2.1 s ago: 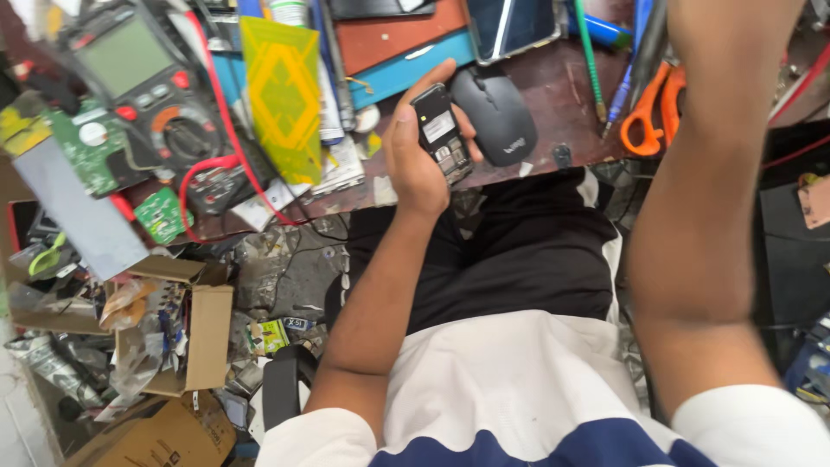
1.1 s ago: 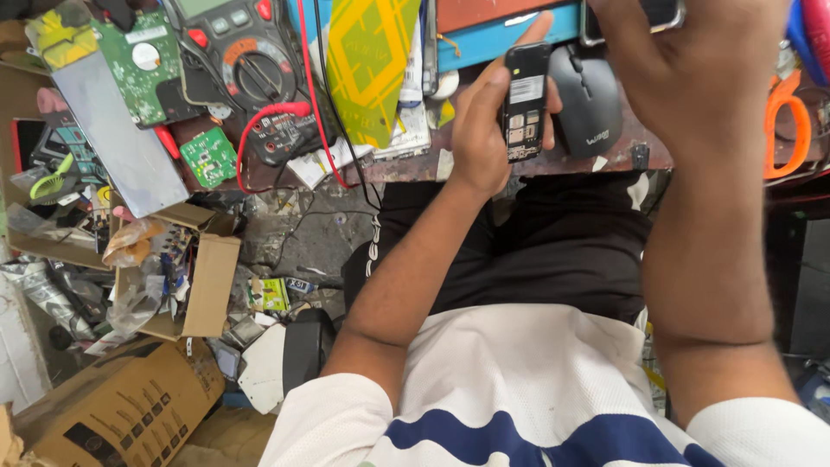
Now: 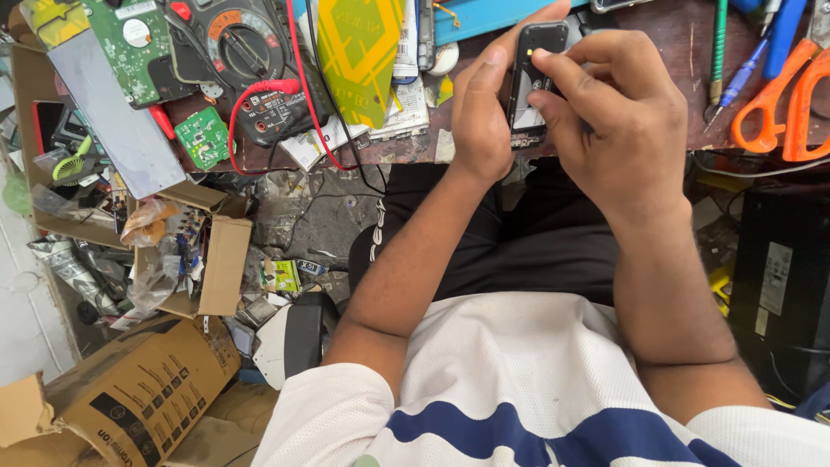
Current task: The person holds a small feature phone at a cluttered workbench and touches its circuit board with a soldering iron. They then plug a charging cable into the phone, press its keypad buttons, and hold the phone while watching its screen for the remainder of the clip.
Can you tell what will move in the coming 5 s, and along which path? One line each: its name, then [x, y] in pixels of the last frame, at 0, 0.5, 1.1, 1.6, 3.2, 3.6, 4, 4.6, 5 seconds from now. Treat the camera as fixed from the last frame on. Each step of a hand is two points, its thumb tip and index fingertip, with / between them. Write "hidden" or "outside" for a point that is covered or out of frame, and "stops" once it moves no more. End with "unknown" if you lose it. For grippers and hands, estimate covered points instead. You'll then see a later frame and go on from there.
small black feature phone: [536, 80] [553, 105] [565, 125] [566, 139] [524, 137] [542, 142] [556, 162] [558, 177] [570, 186]
black and grey phone battery: [529, 101] [550, 127] [563, 146] [565, 160] [530, 147] [546, 153] hidden hidden hidden
left hand: [494, 49]/[551, 20] [522, 77]/[573, 41] [540, 94]/[591, 64] [535, 109]/[592, 74] [558, 139]/[522, 89] [522, 137]/[549, 79] [565, 151]/[580, 124] [563, 173]/[591, 152] [565, 207]/[578, 179]
right hand: [538, 94]/[542, 63] [566, 103]/[579, 88] [578, 124]/[594, 107] [575, 135]/[591, 119] unknown

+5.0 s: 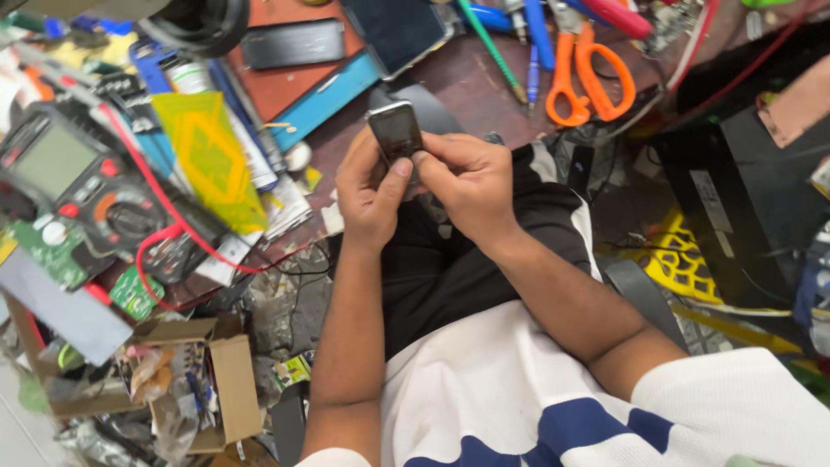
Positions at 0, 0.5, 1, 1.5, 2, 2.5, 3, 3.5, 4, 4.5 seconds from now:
small black feature phone: [399, 143] [392, 173] [424, 162] [359, 138] [573, 231] [546, 238] [530, 235] [408, 196] [391, 208] [411, 204]
white charging cable: hidden [743, 95] [743, 95] [743, 95] [743, 95] [748, 125] [730, 153] outside hidden hidden
left hand: [399, 162]/[406, 132] [398, 186]/[399, 162] [411, 181]/[418, 150] [361, 149]/[377, 130] [560, 239]/[586, 216] [550, 235]/[573, 221] [540, 242]/[559, 223] [405, 198]/[417, 184] [369, 199]/[416, 183] [385, 201]/[418, 181]
right hand: [420, 157]/[410, 135] [419, 188]/[409, 166] [442, 173]/[431, 155] [414, 214]/[440, 200] [581, 187]/[585, 167] [593, 183]/[596, 171] [619, 212]/[633, 206] [565, 337]/[503, 327] [437, 264]/[451, 257] [486, 243]/[502, 233]

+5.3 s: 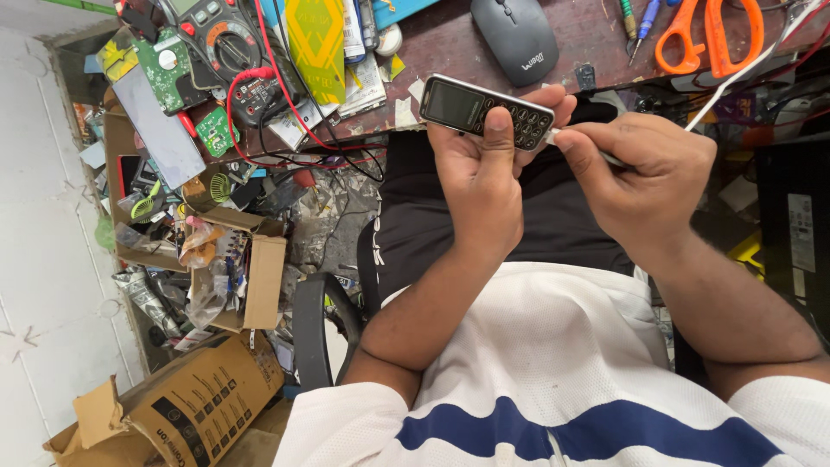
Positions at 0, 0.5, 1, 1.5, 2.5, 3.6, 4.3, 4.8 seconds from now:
small black feature phone: [486, 113] [485, 92] [438, 70] [400, 4] [438, 3] [439, 13] outside outside
white charging cable: [698, 118] [688, 100] [718, 101] [662, 68] outside outside outside outside
left hand: [498, 111]/[489, 100] [499, 90]/[496, 77] [446, 59]/[449, 48] outside [436, 1]/outside [473, 19]/outside [467, 11]/outside [468, 7]/outside
right hand: [560, 133]/[571, 129] [553, 122]/[559, 120] [470, 129]/[476, 127] [432, 68]/[441, 71] [460, 57]/[467, 59] [469, 64]/[480, 80] [467, 58]/[474, 65] [463, 57]/[469, 54]

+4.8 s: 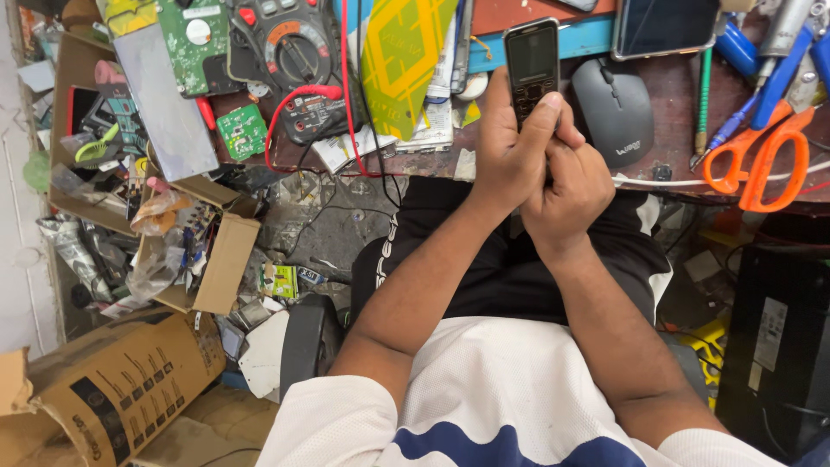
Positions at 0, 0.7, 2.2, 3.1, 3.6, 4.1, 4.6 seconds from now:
small black feature phone: [534, 73] [507, 101] [513, 83] [515, 89] [519, 90] [518, 87] [524, 85]
left hand: [555, 98]/[549, 80] [486, 91]/[533, 100] [539, 109]/[537, 71] [536, 111]/[540, 92] [539, 111]/[543, 90] [539, 111]/[544, 86] [547, 106]/[549, 84]

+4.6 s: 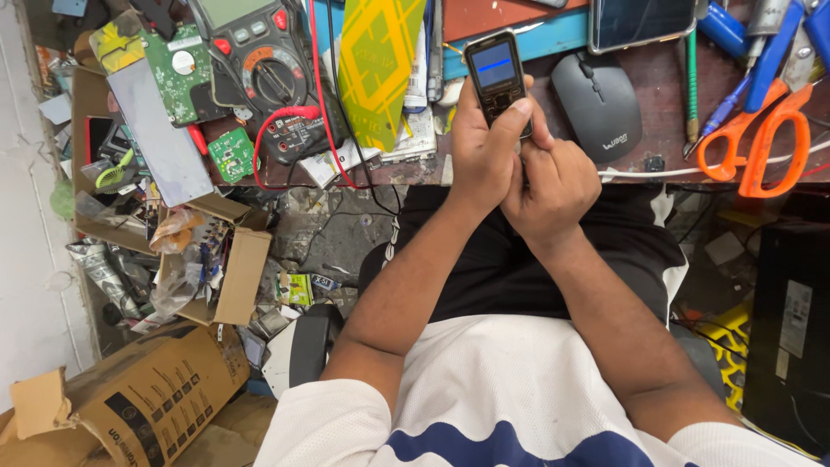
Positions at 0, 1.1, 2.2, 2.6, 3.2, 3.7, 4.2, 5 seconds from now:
small black feature phone: [499, 86] [492, 93] [492, 76] [490, 73] [499, 66] [507, 62] [511, 62] [501, 62]
white charging cable: [625, 174] [628, 174] [636, 173] [635, 168] [628, 162] [625, 164] [638, 172] [653, 176]
left hand: [524, 105]/[525, 82] [473, 87]/[515, 102] [511, 97]/[491, 54] [512, 92]/[492, 49] [520, 87]/[497, 42] [527, 88]/[505, 38] [533, 90]/[511, 43] [528, 86]/[504, 41]
right hand: [510, 145]/[522, 148] [506, 142]/[518, 136] [514, 146]/[520, 138] [513, 141]/[520, 134] [508, 134]/[517, 129] [510, 132]/[520, 133] [519, 140]/[529, 144] [523, 146]/[528, 136]

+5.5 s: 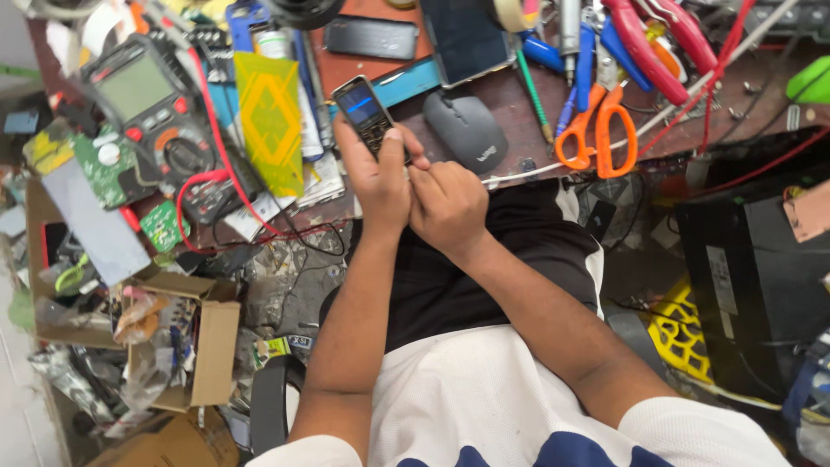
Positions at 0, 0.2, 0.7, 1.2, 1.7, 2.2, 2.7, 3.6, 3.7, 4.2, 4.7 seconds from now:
small black feature phone: [368, 119] [363, 115] [367, 113] [392, 122] [391, 99] [384, 100] [388, 111] [390, 118] [389, 119] stops
left hand: [394, 130]/[363, 96] [392, 128]/[360, 92] [396, 125]/[359, 89] [412, 123]/[381, 94] [413, 120]/[383, 77] [404, 117]/[378, 79] [389, 125]/[380, 83] [382, 132]/[388, 94] [382, 133]/[388, 96] stops
right hand: [409, 178]/[411, 170] [405, 174]/[411, 167] [413, 173]/[416, 168] [415, 167]/[417, 163] [409, 164]/[415, 153] [402, 166]/[408, 153] [409, 172]/[417, 161] [404, 174]/[416, 165] stops

